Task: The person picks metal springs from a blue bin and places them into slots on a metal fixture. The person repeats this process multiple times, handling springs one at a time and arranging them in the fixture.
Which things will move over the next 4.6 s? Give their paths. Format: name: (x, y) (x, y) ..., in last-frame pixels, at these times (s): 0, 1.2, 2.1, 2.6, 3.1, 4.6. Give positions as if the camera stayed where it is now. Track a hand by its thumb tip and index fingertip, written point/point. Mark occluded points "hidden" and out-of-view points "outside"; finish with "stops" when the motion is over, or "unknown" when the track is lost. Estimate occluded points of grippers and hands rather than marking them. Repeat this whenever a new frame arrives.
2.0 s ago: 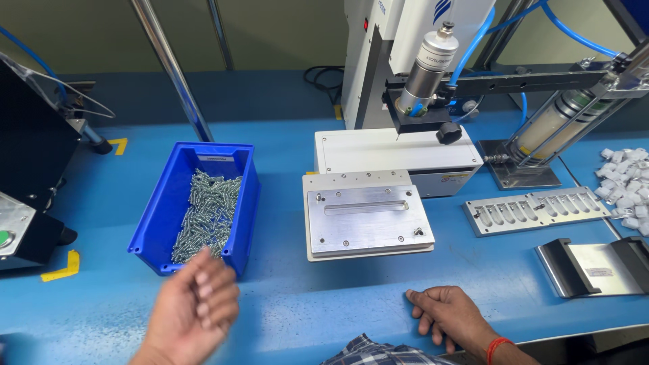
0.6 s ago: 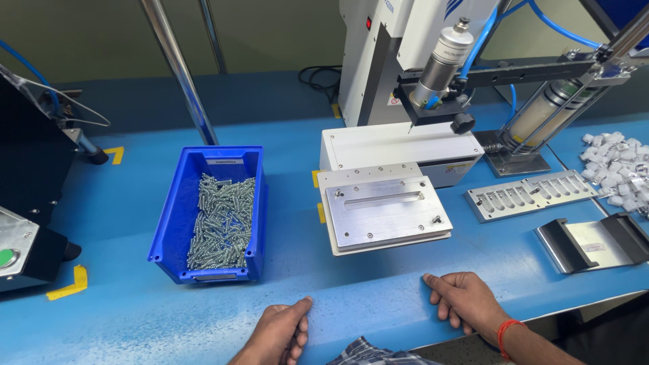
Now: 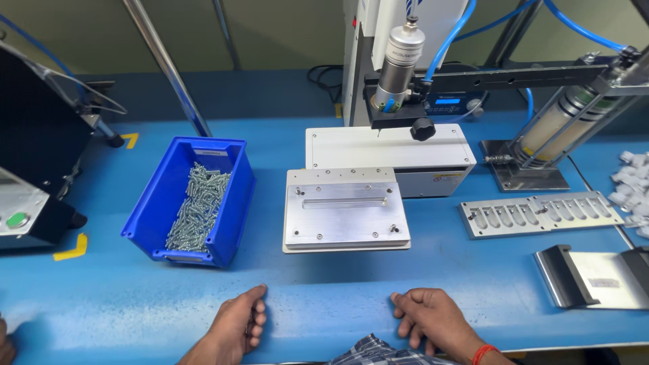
left hand: (261, 288)/(258, 309) (293, 304)/(302, 328) (289, 302)/(303, 331) (267, 285)/(269, 315) (265, 289)/(267, 317) (346, 306)/(351, 333)
right hand: (396, 296)/(401, 318) (448, 294)/(444, 310) (430, 286)/(430, 307) (438, 285)/(440, 307) (434, 288)/(435, 309) (622, 287)/(594, 242)

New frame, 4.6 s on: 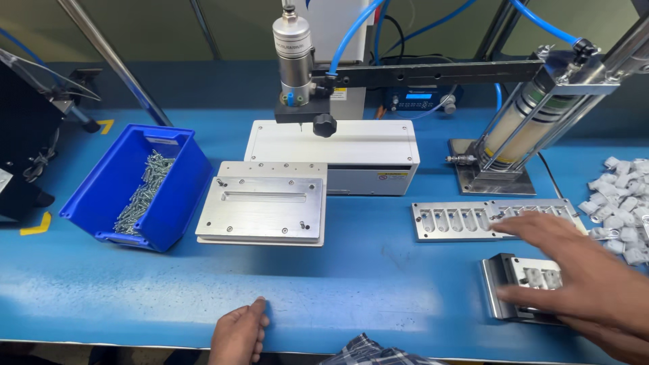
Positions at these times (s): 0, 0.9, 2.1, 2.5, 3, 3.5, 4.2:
metal fixture block with white parts: (548, 284) (264, 205) stops
slotted metal plate: (453, 221) (453, 221) (453, 221) (453, 221) (477, 223) (514, 222) (514, 222)
left hand: (263, 298)/(264, 324) (196, 299)/(192, 325) (126, 335)/(132, 351) outside outside (214, 318)/(207, 342) (194, 285)/(200, 303)
right hand: (517, 301)/(494, 253) (255, 246)/(266, 177) (379, 63)/(377, 60) (386, 149)/(392, 140) (429, 233)/(450, 217) (372, 288)/(392, 256) (359, 293)/(385, 265)

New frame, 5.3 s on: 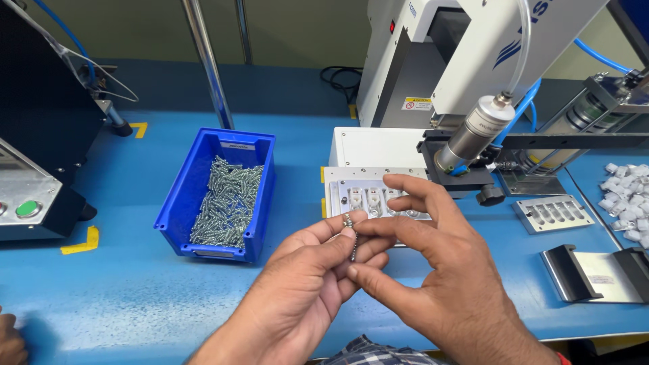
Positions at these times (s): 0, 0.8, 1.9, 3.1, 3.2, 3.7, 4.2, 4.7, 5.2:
handful of metal springs: (350, 231) (475, 231) (496, 205) (496, 213) (482, 207) (464, 208) (472, 224) (495, 207) (505, 198)
small metal spring: hidden (503, 236) (521, 172) (499, 210) (497, 210) (492, 182) hidden hidden hidden
small metal spring: hidden hidden hidden hidden hidden hidden hidden (493, 207) (510, 201)
left hand: (347, 229)/(369, 220) (484, 235)/(483, 218) (515, 216)/(489, 201) (508, 221)/(495, 212) (493, 215)/(485, 211) (478, 217)/(472, 207) (474, 218)/(451, 207) (509, 216)/(481, 196) (521, 201)/(501, 186)
right hand: (356, 278)/(357, 226) (523, 249)/(508, 229) (541, 174)/(534, 162) (518, 216)/(503, 202) (518, 217)/(504, 203) (500, 185)/(497, 172) (490, 183)/(496, 162) (513, 216)/(499, 207) (523, 202)/(513, 196)

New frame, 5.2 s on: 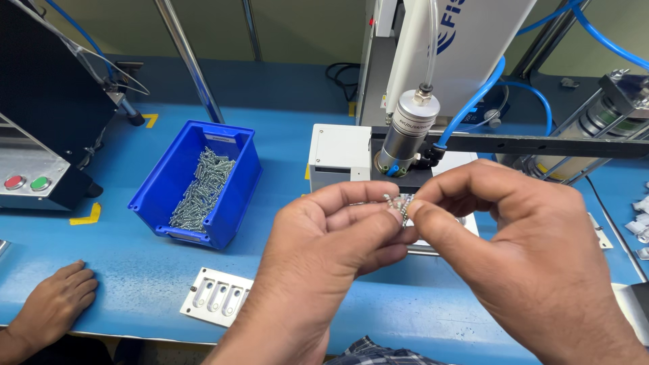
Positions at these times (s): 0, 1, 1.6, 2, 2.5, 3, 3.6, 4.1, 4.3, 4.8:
handful of metal springs: (393, 206) (340, 229) (322, 235) (278, 242) (260, 236) (291, 214) (248, 215) (271, 229) (281, 232) (249, 220)
small metal spring: (405, 210) (434, 198) (408, 201) (354, 199) (332, 206) hidden hidden hidden hidden hidden
small metal spring: hidden hidden hidden hidden hidden (301, 219) (314, 203) hidden hidden hidden
left hand: (398, 210)/(400, 193) (347, 232)/(350, 227) (324, 241)/(335, 235) (286, 242)/(301, 243) (262, 237)/(277, 229) (288, 219)/(297, 203) (241, 223)/(251, 216) (265, 239)/(275, 226) (270, 241)/(276, 225) (232, 217)/(257, 201)
right hand: (420, 212)/(419, 206) (432, 207)/(435, 197) (410, 208)/(423, 200) (358, 201)/(362, 197) (336, 204)/(344, 199) (316, 223)/(319, 213) (317, 208)/(321, 200) (281, 239)/(272, 228) (284, 239)/(277, 227) (275, 216)/(275, 215)

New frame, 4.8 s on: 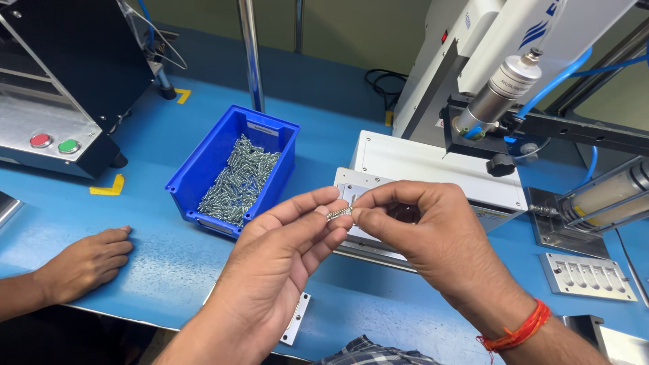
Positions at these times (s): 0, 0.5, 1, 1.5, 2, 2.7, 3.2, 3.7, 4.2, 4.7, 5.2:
metal fixture block with white parts: (390, 213) (390, 213) (390, 213) (382, 210) (394, 202) (205, 162) outside outside outside hidden hidden
slotted metal plate: (291, 316) (291, 316) (291, 316) (291, 316) (291, 316) (291, 316) (246, 299) (473, 262) (528, 261) (534, 264) (534, 264)
handful of metal springs: (335, 215) (345, 207) hidden hidden hidden hidden hidden hidden hidden hidden hidden
small metal spring: (346, 212) (353, 206) (359, 201) hidden hidden hidden hidden hidden hidden hidden hidden
left hand: (323, 209)/(339, 195) (330, 207)/(334, 194) (233, 184)/(228, 174) (223, 262)/(229, 252) outside (202, 195)/(204, 183) (54, 170)/(38, 172) (72, 274)/(79, 282) (194, 265)/(196, 266) (241, 208)/(238, 183) (233, 177)/(238, 178)
right hand: (362, 215)/(355, 213) (367, 212)/(367, 205) (368, 201)/(371, 197) (378, 250)/(377, 183) (391, 233)/(397, 172) (202, 182)/(218, 149) (281, 336)/(261, 295) (498, 290)/(478, 265) (502, 298)/(508, 269) (434, 347)/(453, 308) (433, 349)/(452, 308)

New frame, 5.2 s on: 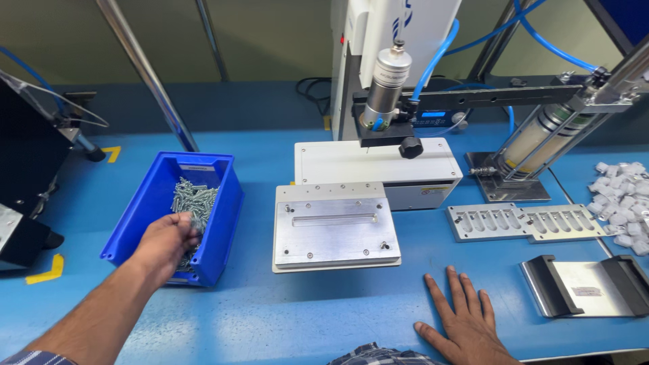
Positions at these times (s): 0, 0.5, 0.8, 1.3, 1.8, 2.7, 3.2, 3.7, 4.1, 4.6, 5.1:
handful of metal springs: (193, 223) (183, 219) (188, 198) (171, 208) (175, 221) (176, 220) (179, 218) (175, 211) stops
left hand: (190, 218)/(196, 217) (164, 210)/(186, 201) (184, 198)/(194, 191) (157, 189)/(177, 192) (154, 203)/(171, 204) (169, 187)/(178, 188) (173, 189)/(181, 194) (169, 202)/(178, 203) (168, 210)/(179, 208) (176, 210)/(179, 209) (157, 203)/(178, 191)

